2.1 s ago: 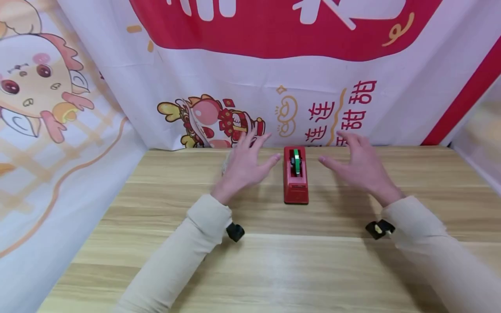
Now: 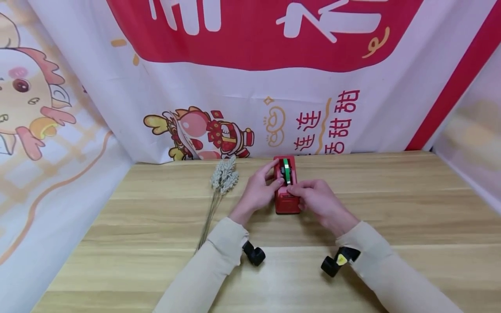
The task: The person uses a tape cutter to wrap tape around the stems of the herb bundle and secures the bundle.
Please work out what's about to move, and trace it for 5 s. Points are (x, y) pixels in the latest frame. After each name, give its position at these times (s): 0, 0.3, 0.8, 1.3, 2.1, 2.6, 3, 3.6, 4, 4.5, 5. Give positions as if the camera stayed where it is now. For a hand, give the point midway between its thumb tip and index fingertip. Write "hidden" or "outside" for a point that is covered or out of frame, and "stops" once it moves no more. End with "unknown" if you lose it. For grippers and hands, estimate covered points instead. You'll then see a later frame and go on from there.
clear tape strip: hidden hidden (289, 181) (289, 183) (289, 188) (291, 190) (291, 191) stops
right hand: (284, 188) (284, 187) (284, 184) (283, 185) (282, 192) (285, 199) (286, 200) (289, 202) stops

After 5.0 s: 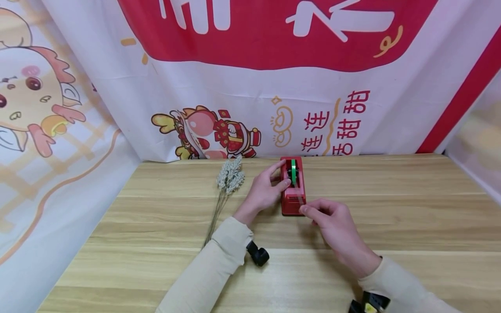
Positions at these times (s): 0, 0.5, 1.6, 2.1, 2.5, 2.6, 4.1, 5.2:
clear tape strip: (299, 196) (299, 197) (298, 199) (298, 201) (298, 203) (299, 203) (298, 209) (298, 209)
right hand: (297, 206) (297, 208) (295, 211) (299, 213) (298, 218) (299, 219) (300, 233) (298, 236)

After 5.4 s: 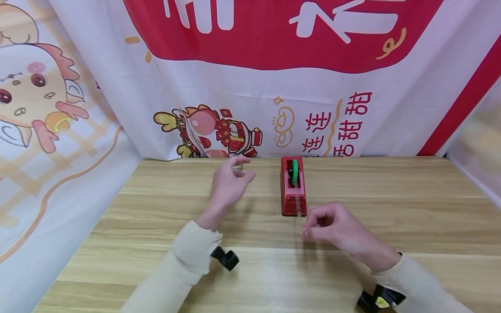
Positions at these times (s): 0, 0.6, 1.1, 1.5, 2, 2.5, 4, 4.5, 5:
dried herb bundle with pale flower heads: (236, 168) (236, 168) (219, 205) (218, 205) (200, 198) (201, 196) (237, 203) (284, 207) (297, 202)
clear tape strip: (298, 209) (301, 206) (299, 205) (300, 204) (302, 201) (304, 198) (303, 155) (301, 160) (302, 170)
left hand: (251, 166) (217, 201) (217, 213) (215, 216) (197, 211) (192, 205) (224, 205) (270, 209) (283, 202)
right hand: (299, 235) (301, 227) (298, 226) (299, 224) (301, 218) (307, 210) (303, 135) (302, 145) (305, 164)

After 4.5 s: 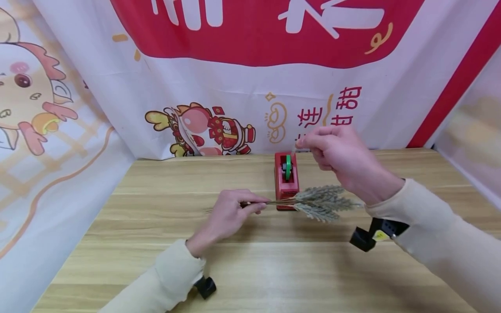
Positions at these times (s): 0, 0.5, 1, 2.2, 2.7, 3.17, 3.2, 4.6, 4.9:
dried herb bundle with pale flower heads: (278, 203) (290, 197) (296, 199) (305, 208) stops
clear tape strip: (293, 156) (294, 165) (296, 180) (295, 202) (295, 206) (294, 201) stops
left hand: (264, 204) (277, 198) (282, 201) (286, 209) (285, 210) stops
right hand: (293, 140) (296, 159) (296, 181) (294, 217) (294, 220) (290, 212) stops

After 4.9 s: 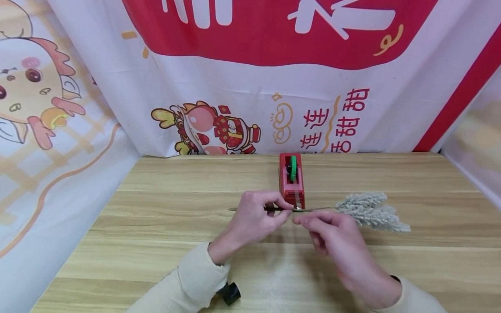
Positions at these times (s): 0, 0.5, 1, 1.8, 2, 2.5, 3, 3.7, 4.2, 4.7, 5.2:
right hand: (295, 215) (306, 205) (308, 213) (310, 214) (309, 215) (309, 216) (304, 215) (306, 215) stops

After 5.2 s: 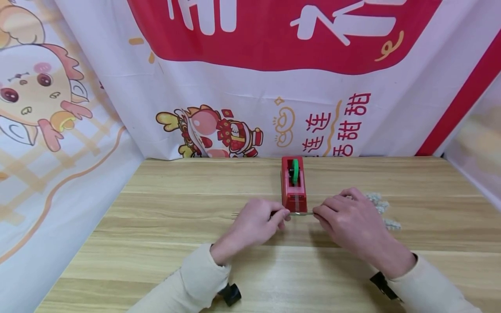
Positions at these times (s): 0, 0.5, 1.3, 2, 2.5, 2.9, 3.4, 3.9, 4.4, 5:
left hand: (284, 216) (287, 211) (284, 213) (285, 210) (281, 211) (280, 210) (281, 207) (282, 208) (283, 206) (283, 203)

